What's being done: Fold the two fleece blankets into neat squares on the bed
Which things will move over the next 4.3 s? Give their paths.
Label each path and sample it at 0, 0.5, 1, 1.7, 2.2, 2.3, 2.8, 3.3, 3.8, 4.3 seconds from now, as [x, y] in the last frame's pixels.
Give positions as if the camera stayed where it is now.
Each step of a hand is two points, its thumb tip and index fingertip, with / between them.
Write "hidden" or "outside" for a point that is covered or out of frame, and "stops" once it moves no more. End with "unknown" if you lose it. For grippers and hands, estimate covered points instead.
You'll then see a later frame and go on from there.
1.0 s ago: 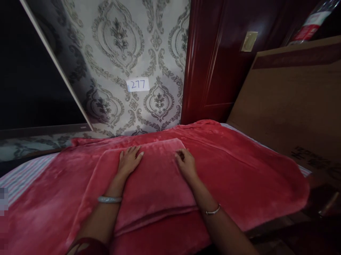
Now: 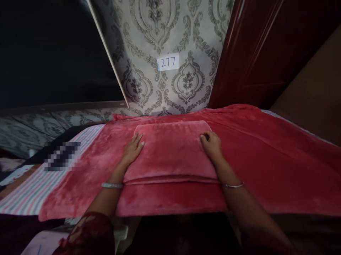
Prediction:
small folded pink fleece blanket: [172, 150] [170, 151] [169, 152] [170, 151] [170, 150] [169, 152] [170, 152] [170, 152] [170, 152] [165, 154]
left hand: [144, 143]/[142, 135] [136, 144]/[136, 143] [141, 149]/[138, 142] [159, 173]/[161, 171] [157, 175]/[164, 174] [157, 177]/[164, 173] [168, 189]/[177, 171] [147, 160]/[144, 146] [146, 162]/[144, 150] unknown
right hand: [201, 136]/[200, 137] [219, 154]/[219, 149] [217, 155]/[221, 146] [197, 173]/[193, 172] [194, 172]/[189, 174] [193, 172]/[189, 173] [185, 182]/[178, 165] [194, 156]/[193, 142] [198, 157]/[198, 145] [213, 149]/[215, 141]

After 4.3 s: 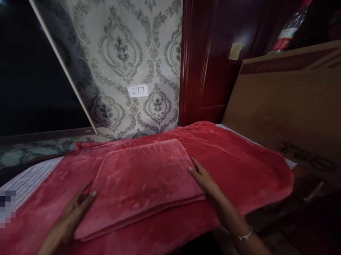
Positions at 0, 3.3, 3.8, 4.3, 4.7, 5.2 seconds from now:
small folded pink fleece blanket: [143, 183] [141, 197] [139, 192] [141, 189] [141, 192] [136, 188]
right hand: [188, 167]/[189, 158] [181, 149]/[179, 150] [180, 149]/[177, 150] [173, 154]/[169, 148] [174, 154]/[172, 147] [185, 167]/[183, 156]

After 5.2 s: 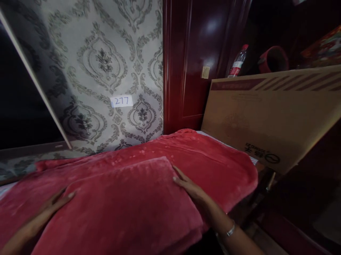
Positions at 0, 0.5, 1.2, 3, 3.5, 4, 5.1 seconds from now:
small folded pink fleece blanket: [124, 207] [123, 225] [145, 197] [137, 188] [146, 195] [146, 199] [137, 190]
right hand: [174, 176]/[171, 164] [175, 186]/[173, 169] [184, 177]/[182, 164] unknown

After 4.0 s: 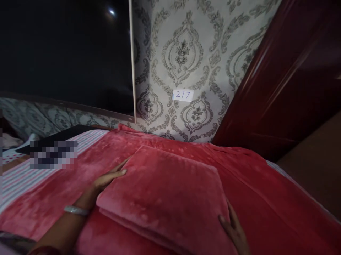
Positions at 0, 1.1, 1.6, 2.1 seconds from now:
small folded pink fleece blanket: [169, 195] [165, 183] [187, 200] [186, 201]
left hand: [127, 169]/[131, 159] [135, 151]/[139, 143] [154, 178]/[152, 162] [153, 183]/[147, 160]
right hand: [221, 210]/[224, 196] [239, 207]/[241, 176] [257, 230]/[254, 201] [264, 229]/[259, 193]

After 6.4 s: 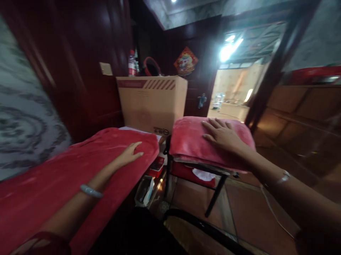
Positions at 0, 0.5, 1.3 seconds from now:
left hand: [141, 153]/[140, 143] outside outside
right hand: [203, 135]/[201, 123] [125, 198]/[114, 194] [103, 194]/[97, 189]

